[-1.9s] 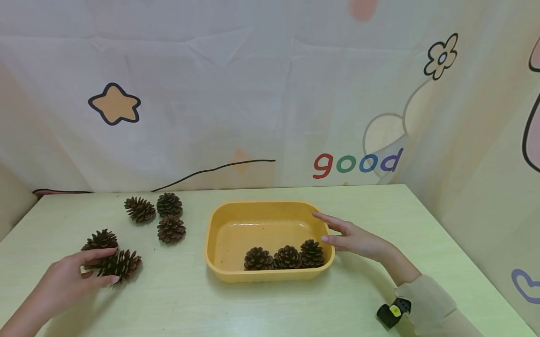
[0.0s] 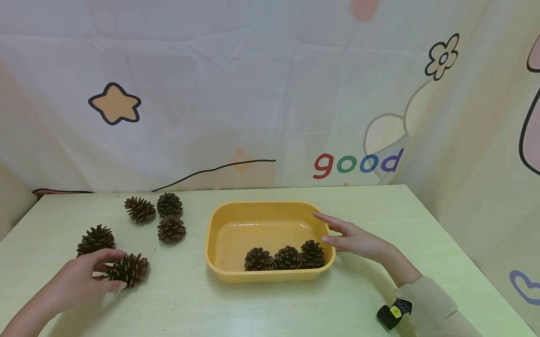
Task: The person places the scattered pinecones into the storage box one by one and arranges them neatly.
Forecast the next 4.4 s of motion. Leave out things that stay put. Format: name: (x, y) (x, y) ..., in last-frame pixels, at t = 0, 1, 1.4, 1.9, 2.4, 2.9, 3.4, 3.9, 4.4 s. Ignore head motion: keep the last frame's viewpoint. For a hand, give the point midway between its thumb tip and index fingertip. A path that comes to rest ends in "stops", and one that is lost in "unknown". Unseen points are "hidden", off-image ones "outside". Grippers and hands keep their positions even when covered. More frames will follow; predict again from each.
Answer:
brown pinecone: (130, 270) (152, 256) (176, 246) (206, 241) (224, 244) (228, 247) (229, 248) (230, 252) (231, 256)
left hand: (140, 261) (164, 249) (188, 240) (215, 236) (234, 236) (238, 239) (240, 240) (241, 246) (242, 248)

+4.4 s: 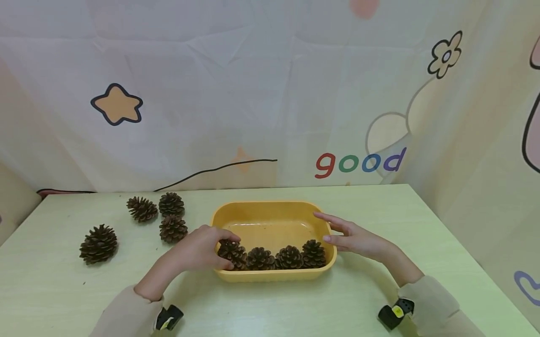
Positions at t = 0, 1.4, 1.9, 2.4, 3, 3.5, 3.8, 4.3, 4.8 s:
left hand: (243, 248) (233, 237) (212, 224) (196, 216) (187, 211) (187, 214) (188, 216) stops

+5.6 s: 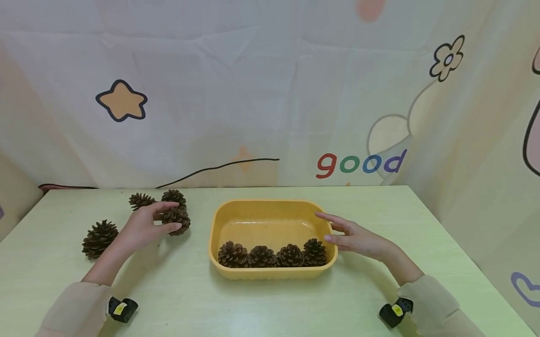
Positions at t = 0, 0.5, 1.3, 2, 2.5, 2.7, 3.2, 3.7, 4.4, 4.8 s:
brown pinecone: (176, 220) (185, 217) (208, 210) (238, 211) (262, 208) (273, 207) (288, 219) (292, 229) (292, 232) (299, 234)
left hand: (189, 211) (198, 207) (219, 203) (248, 204) (270, 201) (279, 200) (295, 210) (298, 221) (294, 223) (298, 227)

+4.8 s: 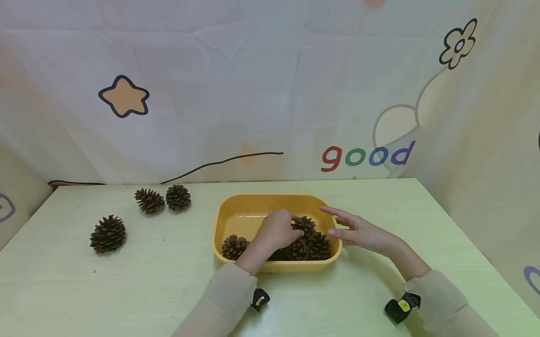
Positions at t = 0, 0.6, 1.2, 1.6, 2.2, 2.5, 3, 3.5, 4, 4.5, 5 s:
left hand: (302, 222) (311, 221) (306, 215) (278, 208) (222, 208) (198, 211) (154, 211) (130, 216) stops

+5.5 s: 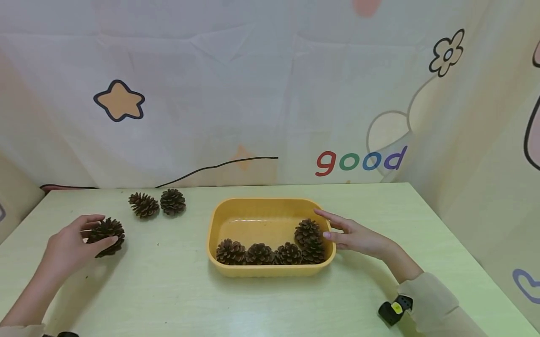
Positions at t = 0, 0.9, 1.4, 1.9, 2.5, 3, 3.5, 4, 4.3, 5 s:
brown pinecone: (106, 236) (149, 229) (176, 223) (203, 219) (237, 217) (259, 214) (274, 219) (280, 226) (279, 229) (281, 231)
left hand: (125, 222) (164, 217) (189, 215) (214, 212) (245, 210) (266, 208) (282, 211) (286, 217) stops

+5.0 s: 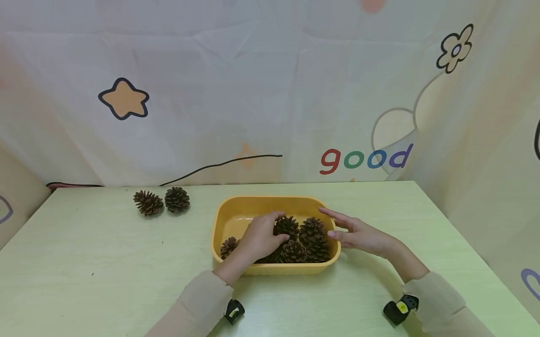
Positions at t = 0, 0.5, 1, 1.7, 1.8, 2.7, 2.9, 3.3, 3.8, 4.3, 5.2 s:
left hand: (289, 220) (290, 221) (290, 220) (269, 218) (264, 217) (213, 210) (205, 208) (183, 201) (163, 195) (152, 190) (154, 188)

